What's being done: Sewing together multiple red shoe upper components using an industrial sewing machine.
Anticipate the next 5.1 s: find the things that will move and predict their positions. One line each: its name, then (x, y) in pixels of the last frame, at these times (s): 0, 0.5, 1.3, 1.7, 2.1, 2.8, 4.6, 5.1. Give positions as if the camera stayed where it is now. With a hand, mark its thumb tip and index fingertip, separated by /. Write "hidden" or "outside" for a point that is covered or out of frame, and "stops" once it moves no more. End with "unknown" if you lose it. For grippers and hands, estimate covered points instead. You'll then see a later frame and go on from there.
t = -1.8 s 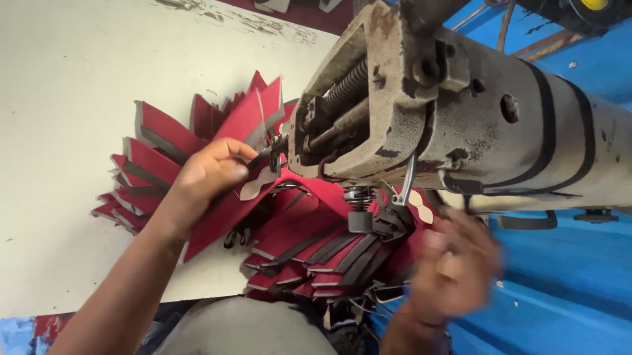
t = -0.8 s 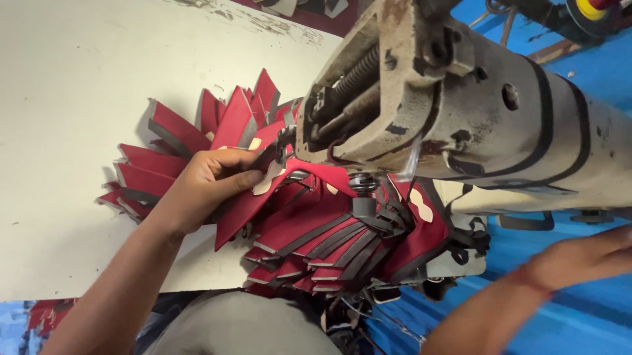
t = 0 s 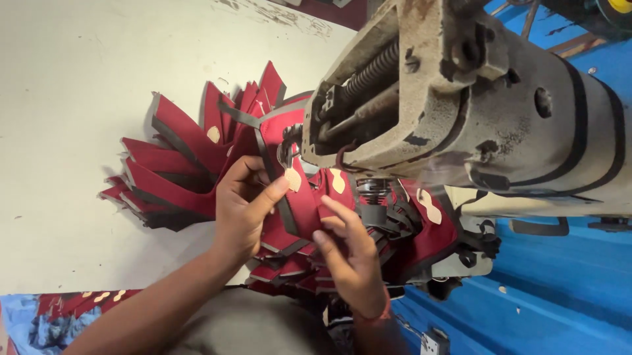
red shoe upper with grey trim and cream patches: (291, 176) (286, 171) (282, 151) (291, 154) (267, 152) (272, 174) (195, 152) (195, 152)
red shoe upper with grey trim and cream patches: (336, 195) (336, 195) (336, 195) (336, 195) (336, 195) (336, 195) (336, 195) (336, 236)
left hand: (283, 183)/(277, 173) (278, 161)/(284, 147) (274, 161)/(265, 133) (296, 198)/(263, 154) (245, 165)/(217, 122) (265, 181)/(273, 142) (280, 196)/(273, 188) (300, 278)/(298, 258)
right hand: (315, 237)/(320, 203) (268, 245)/(288, 196) (343, 199)/(332, 173) (322, 211)/(322, 181) (340, 225)/(346, 192) (306, 271)/(304, 227) unknown

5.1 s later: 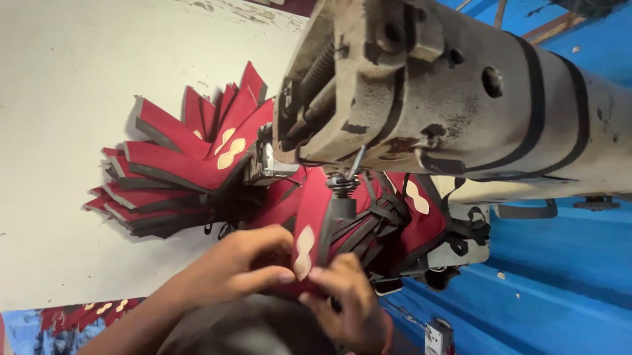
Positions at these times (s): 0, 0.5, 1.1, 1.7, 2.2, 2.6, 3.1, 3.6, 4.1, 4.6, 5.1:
red shoe upper with grey trim and cream patches: (308, 237) (290, 195) (252, 189) (247, 185) (263, 182) (265, 178) (263, 172) (259, 162) (259, 161) (262, 157) (255, 182)
left hand: (287, 281)/(285, 261) (241, 168)/(241, 150) (251, 190)/(262, 157) (241, 178)/(258, 148) (262, 193)/(259, 161) (264, 178)/(253, 149) (258, 162)/(272, 131) (257, 157)/(256, 133) (255, 163)/(241, 135) (226, 152)/(222, 124) (247, 175)/(260, 164)
right hand: (309, 284)/(324, 254) (329, 211)/(320, 204) (258, 255)/(253, 218) (245, 265)/(244, 203) (286, 242)/(282, 203) (305, 221)/(298, 195) (281, 230)/(276, 189) (289, 223)/(284, 185) (255, 262)/(254, 218) (277, 248)/(269, 219) (320, 235)/(326, 213)

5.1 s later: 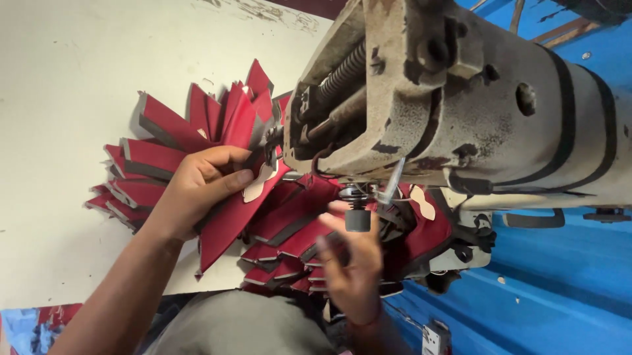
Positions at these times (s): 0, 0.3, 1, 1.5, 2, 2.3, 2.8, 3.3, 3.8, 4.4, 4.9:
red shoe upper with grey trim and cream patches: (257, 182) (256, 181) (272, 179) (278, 177) (273, 175) (268, 169) (271, 158) (269, 153) (246, 160) (247, 187) (261, 185)
left hand: (247, 175)/(261, 163) (245, 172)/(258, 163) (261, 182)/(259, 169) (265, 178)/(258, 169) (259, 158)/(268, 149) (259, 152)/(266, 140) (251, 160)/(237, 151) (251, 162)/(233, 142) (228, 146)/(232, 118) (247, 183)/(260, 148) (261, 185)/(256, 151)
right hand: (323, 237)/(329, 215) (264, 274)/(255, 239) (284, 257)/(277, 231) (297, 245)/(302, 203) (255, 259)/(277, 200) (264, 252)/(281, 194) (315, 221)/(314, 190) (318, 214)/(314, 189) (331, 214)/(350, 194) (286, 273)/(272, 239) (332, 263)/(329, 243)

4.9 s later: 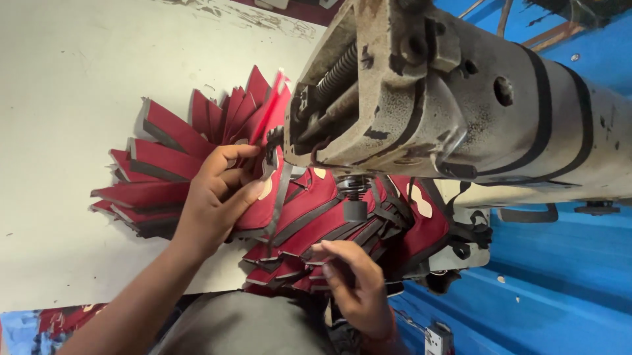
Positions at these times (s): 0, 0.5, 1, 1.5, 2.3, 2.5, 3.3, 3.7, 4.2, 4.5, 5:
red shoe upper with grey trim and cream patches: (262, 187) (263, 181) (241, 161) (203, 153) (203, 153) (203, 153) (203, 153) hidden hidden hidden hidden
red shoe upper with grey trim and cream patches: (308, 200) (308, 200) (308, 200) (308, 200) (274, 266) (277, 223) (245, 186) (235, 182) (240, 182) (257, 184) (264, 178)
left hand: (261, 187)/(257, 155) (267, 182)/(267, 141) (240, 171)/(249, 140) (249, 177)/(243, 168) (247, 258)/(236, 237) (220, 198)/(221, 189) (234, 188)/(249, 174) (227, 175)/(247, 162) (233, 182)/(246, 161) (251, 192)/(255, 171) (258, 180)/(252, 161)

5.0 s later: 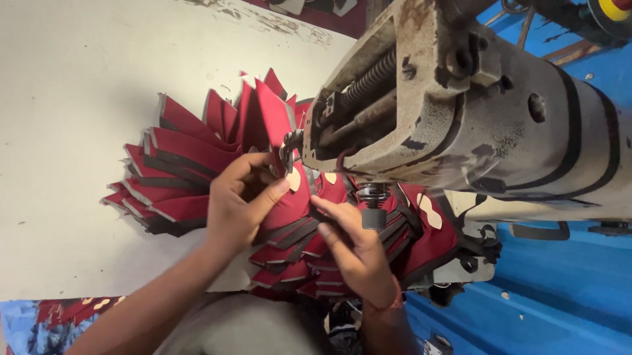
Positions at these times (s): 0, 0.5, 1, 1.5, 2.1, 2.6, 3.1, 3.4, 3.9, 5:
red shoe upper with grey trim and cream patches: (290, 180) (284, 176) (281, 167) (283, 159) (270, 174) (273, 175) (283, 177) (296, 178) (283, 171) (285, 153)
left hand: (283, 182)/(277, 163) (278, 164)/(290, 144) (275, 162)/(268, 144) (271, 169)/(265, 143) (261, 160)/(272, 149) (269, 176)/(275, 160) (275, 177)/(269, 166) (284, 185)/(269, 168) (272, 163)/(277, 138) (269, 166)/(255, 157)
right hand: (323, 229)/(314, 202) (290, 244)/(292, 197) (294, 251)/(301, 222) (283, 251)/(279, 224) (365, 216)/(384, 195) (282, 257)/(284, 221) (291, 258)/(292, 227) (324, 240)/(322, 208) (272, 247)/(287, 201) (335, 199)/(330, 175)

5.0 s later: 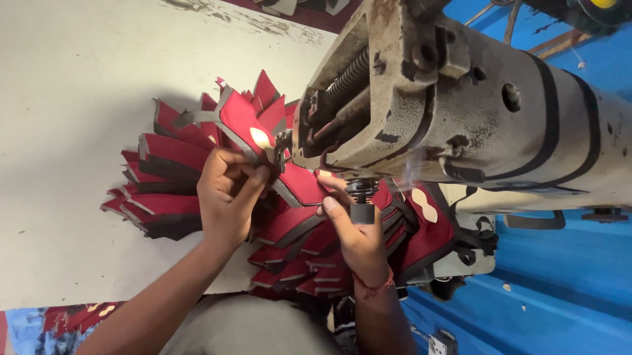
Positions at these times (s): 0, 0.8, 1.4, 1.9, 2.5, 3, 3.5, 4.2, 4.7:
red shoe upper with grey trim and cream patches: (276, 158) (277, 156) (258, 160) (269, 188) (266, 184) (268, 181) (269, 187) (227, 151) (220, 159)
left hand: (261, 171)/(247, 162) (260, 188)/(251, 161) (239, 162)/(258, 146) (264, 190)/(269, 161) (261, 181)/(273, 157) (268, 176)/(274, 150) (272, 181)/(273, 139) (229, 158)/(245, 134) (350, 234)/(329, 217)
right hand: (328, 201)/(322, 177) (319, 210)/(314, 187) (330, 173)/(335, 175) (273, 246)/(271, 210) (469, 232)/(486, 222) (626, 206)/outside (608, 204)/(603, 174) outside (401, 251)/(411, 239)

